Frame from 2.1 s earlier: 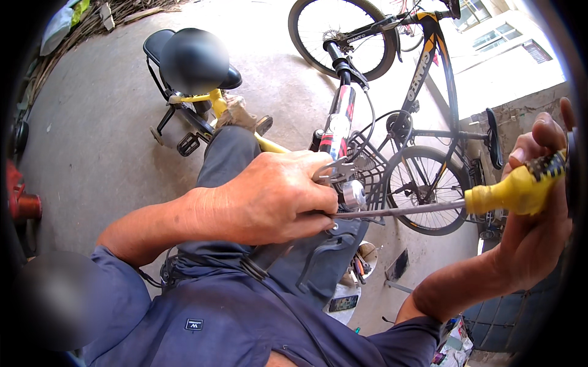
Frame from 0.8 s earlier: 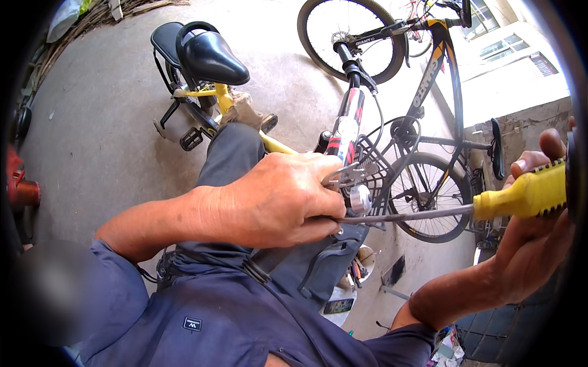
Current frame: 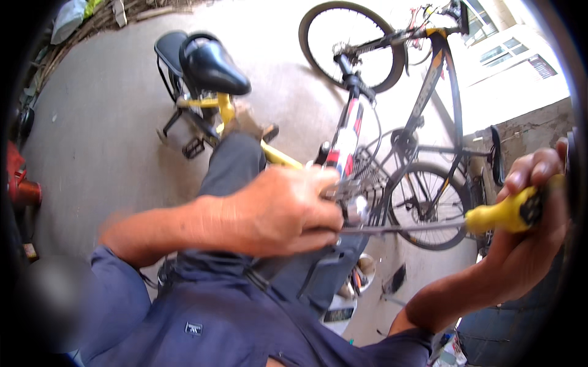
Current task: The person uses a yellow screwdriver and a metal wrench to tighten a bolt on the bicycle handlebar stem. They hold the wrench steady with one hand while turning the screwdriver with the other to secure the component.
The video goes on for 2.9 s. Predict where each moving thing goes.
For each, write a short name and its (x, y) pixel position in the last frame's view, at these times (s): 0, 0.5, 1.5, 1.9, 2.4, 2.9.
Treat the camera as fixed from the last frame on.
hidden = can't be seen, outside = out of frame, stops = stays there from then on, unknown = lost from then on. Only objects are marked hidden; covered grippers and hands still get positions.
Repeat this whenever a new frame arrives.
yellow-handled screwdriver: (478, 220) (477, 222) (470, 209) (470, 216) (471, 214) (476, 226)

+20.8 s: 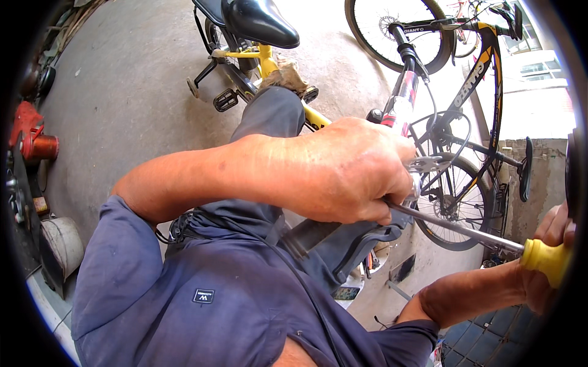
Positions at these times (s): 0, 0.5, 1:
yellow-handled screwdriver: hidden (530, 248) (535, 223)

